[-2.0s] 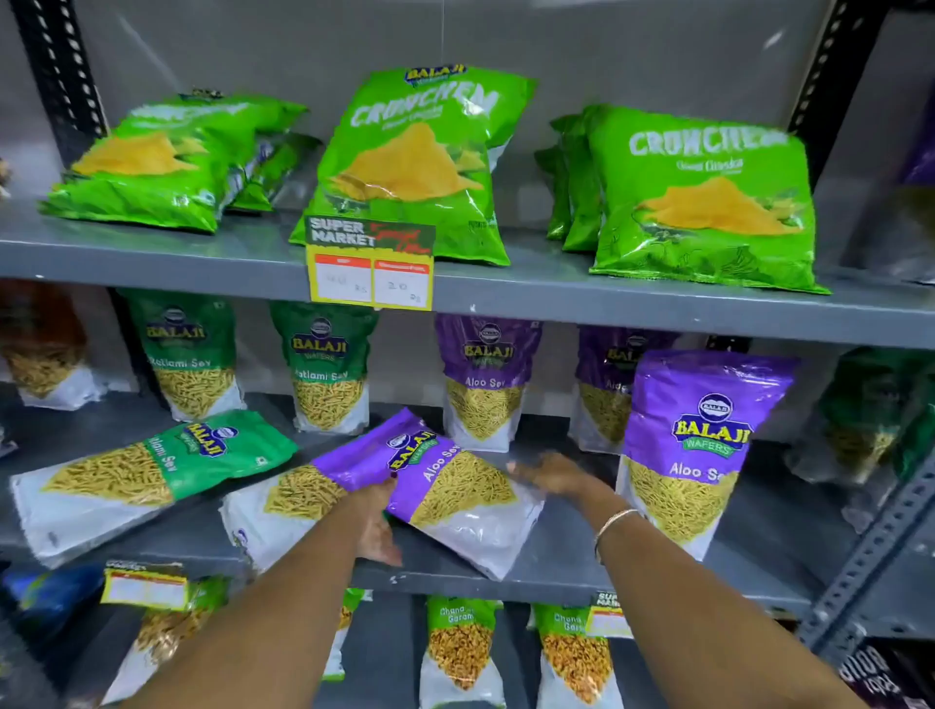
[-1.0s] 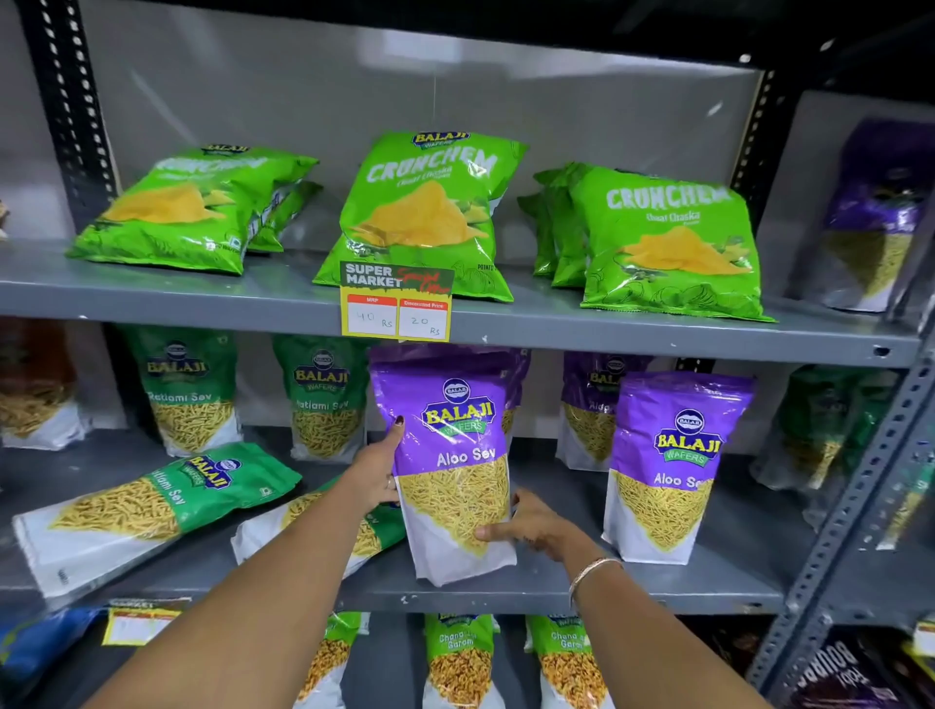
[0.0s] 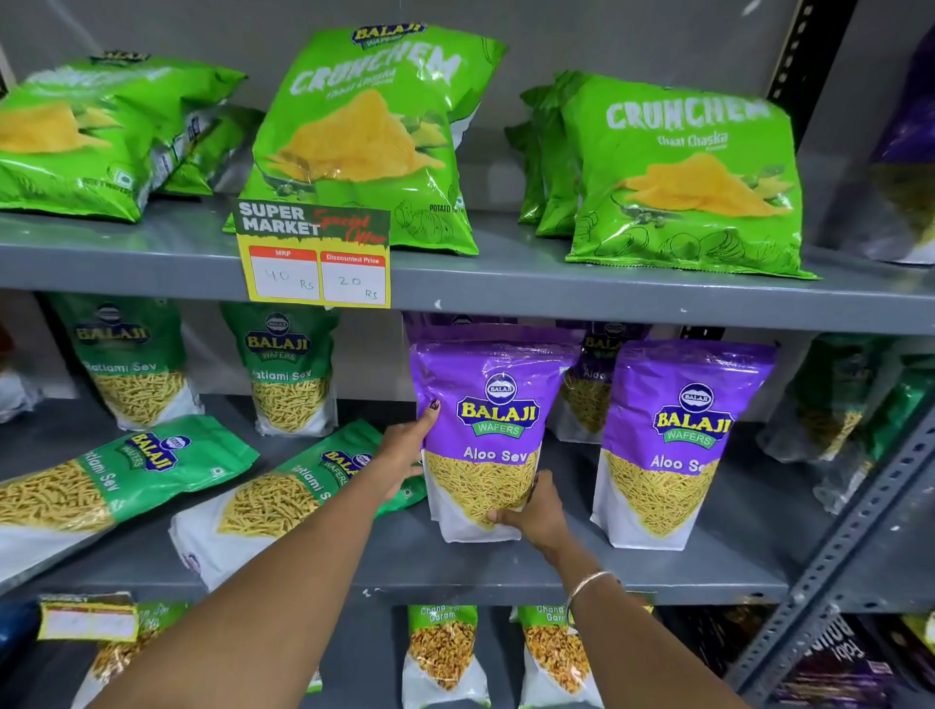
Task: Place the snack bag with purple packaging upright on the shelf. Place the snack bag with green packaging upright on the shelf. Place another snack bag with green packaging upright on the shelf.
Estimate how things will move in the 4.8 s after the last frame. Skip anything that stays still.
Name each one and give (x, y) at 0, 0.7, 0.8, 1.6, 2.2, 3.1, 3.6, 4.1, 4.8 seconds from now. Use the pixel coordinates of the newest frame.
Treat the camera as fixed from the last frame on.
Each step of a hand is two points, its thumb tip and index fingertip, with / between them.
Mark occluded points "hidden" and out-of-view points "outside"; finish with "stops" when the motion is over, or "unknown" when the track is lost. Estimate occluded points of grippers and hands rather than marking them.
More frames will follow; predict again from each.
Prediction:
green Ratlami Sev snack bag: (292, 500) (292, 500) (256, 516) (243, 438) (270, 444) (274, 428) stops
green Ratlami Sev snack bag: (88, 494) (88, 494) (88, 494) (88, 494) (88, 494) (88, 494) (88, 494) (82, 497) (81, 433)
left hand: (439, 404)/(446, 424) (246, 461)/(234, 468) (231, 482)/(213, 496) (213, 501)/(239, 466) (251, 522)/(252, 476) (250, 524)/(245, 476) (128, 470)/(134, 459) (13, 492)/(4, 506) outside/(12, 472)
right hand: (483, 520)/(524, 487) (408, 524)/(429, 532) (326, 524)/(349, 543) (258, 506)/(268, 496) (292, 513)/(325, 467) (284, 510)/(337, 467) (246, 533)/(240, 547) (17, 518)/(24, 545) (29, 507)/(52, 478)

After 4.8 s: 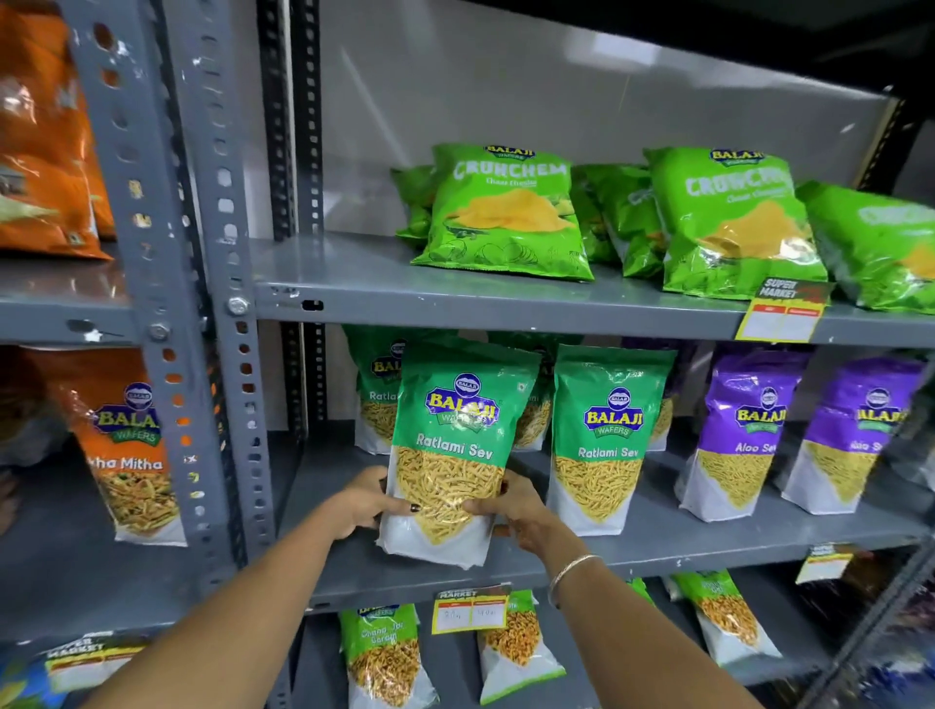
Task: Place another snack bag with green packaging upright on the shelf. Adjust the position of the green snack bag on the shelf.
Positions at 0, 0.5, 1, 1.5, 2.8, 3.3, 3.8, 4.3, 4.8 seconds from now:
green Ratlami Sev snack bag: (453, 450) (444, 444) (432, 450) (420, 451) stops
left hand: (414, 514)/(413, 487) (416, 517)/(399, 481) (403, 527)/(390, 499) (368, 387)/(373, 409) (486, 542)/(453, 566) (575, 507)/(542, 497) (551, 411)/(551, 434) (566, 478)/(547, 477) (557, 494)/(531, 495)
right hand: (464, 512)/(470, 487) (459, 507)/(470, 466) (446, 526)/(460, 486) (460, 389)/(465, 383) (597, 529)/(604, 527) (609, 510)/(613, 487) (623, 396)/(613, 390) (605, 499)/(597, 478) (598, 505)/(596, 483)

